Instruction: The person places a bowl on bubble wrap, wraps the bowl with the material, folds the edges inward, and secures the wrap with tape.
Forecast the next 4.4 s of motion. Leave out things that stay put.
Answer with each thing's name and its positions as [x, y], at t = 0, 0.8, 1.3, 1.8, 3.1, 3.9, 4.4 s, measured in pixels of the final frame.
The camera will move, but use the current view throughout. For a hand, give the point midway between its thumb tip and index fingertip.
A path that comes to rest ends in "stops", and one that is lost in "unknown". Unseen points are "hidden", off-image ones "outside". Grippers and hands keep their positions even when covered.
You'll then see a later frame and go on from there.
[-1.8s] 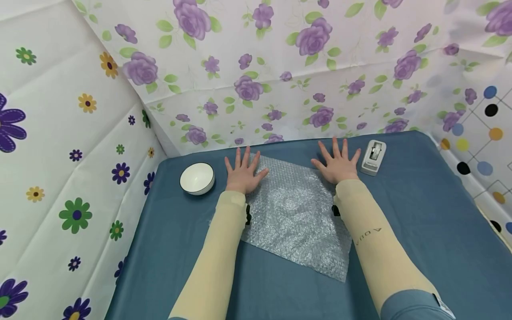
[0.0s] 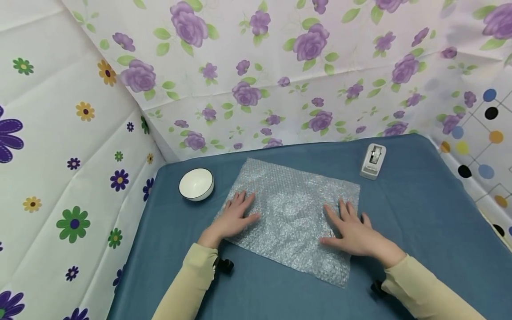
clear bubble wrap sheet: [291, 215] [290, 215] [288, 210] [285, 204] [282, 204] stops
left hand: [254, 202] [252, 210] [252, 211] [254, 213] [251, 213] [177, 184] [180, 192]
right hand: [317, 220] [317, 228] [317, 218] [316, 206] unknown

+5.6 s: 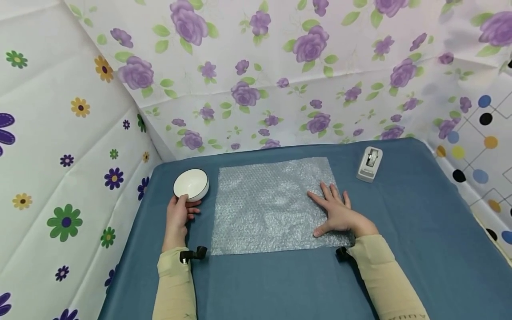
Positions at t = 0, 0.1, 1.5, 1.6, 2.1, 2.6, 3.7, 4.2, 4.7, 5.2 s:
white bowl with dark rim: [191, 185] [191, 185] [262, 189] [267, 190] [279, 193] stops
left hand: [185, 192] [185, 191] [247, 189] [253, 191] [265, 192] [262, 193] [240, 185] [249, 204] [249, 211] [252, 211]

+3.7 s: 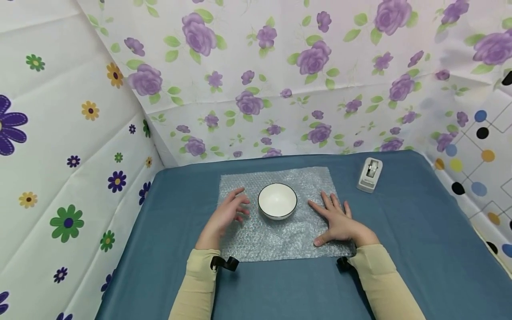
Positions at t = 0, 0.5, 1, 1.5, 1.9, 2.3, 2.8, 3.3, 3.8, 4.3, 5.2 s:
left hand: [242, 191] [250, 210] [250, 217] [253, 217] unknown

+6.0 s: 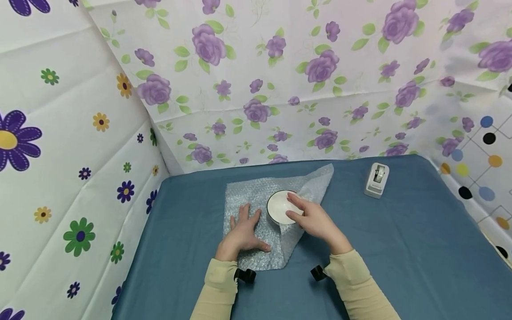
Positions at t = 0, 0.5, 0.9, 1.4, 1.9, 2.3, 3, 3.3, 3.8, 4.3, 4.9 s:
right hand: [283, 201] [286, 199] [283, 211] [282, 216] [282, 216] [282, 216] [282, 215] [282, 215] [283, 214] [283, 217] [301, 188]

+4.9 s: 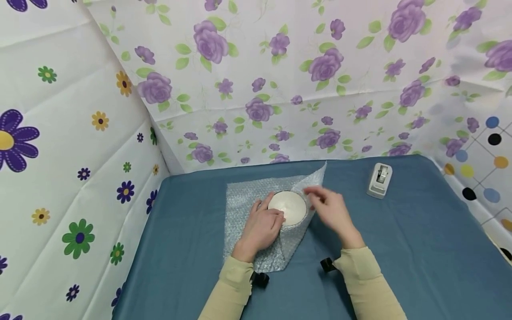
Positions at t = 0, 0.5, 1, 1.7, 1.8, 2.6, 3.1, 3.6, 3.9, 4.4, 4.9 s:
right hand: [303, 188] [320, 173] [323, 174] [324, 172] [325, 171] [332, 174] [326, 170] [312, 176] [303, 184] [294, 194] [294, 194]

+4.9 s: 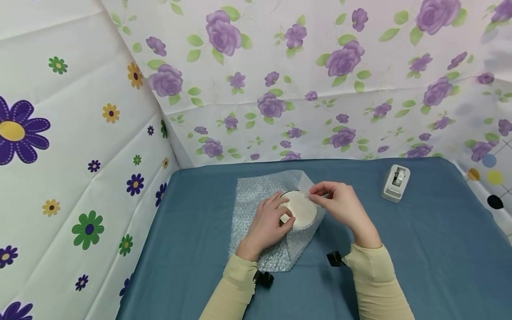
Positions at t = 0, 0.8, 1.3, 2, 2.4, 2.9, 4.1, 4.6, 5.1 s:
left hand: [288, 217] [272, 200] [272, 200] [273, 201] [273, 200] [274, 201] [271, 200] [238, 188] [236, 179]
right hand: [305, 194] [293, 206] [286, 213] [288, 214] [289, 217] [291, 218] [288, 224] [286, 222] [286, 220]

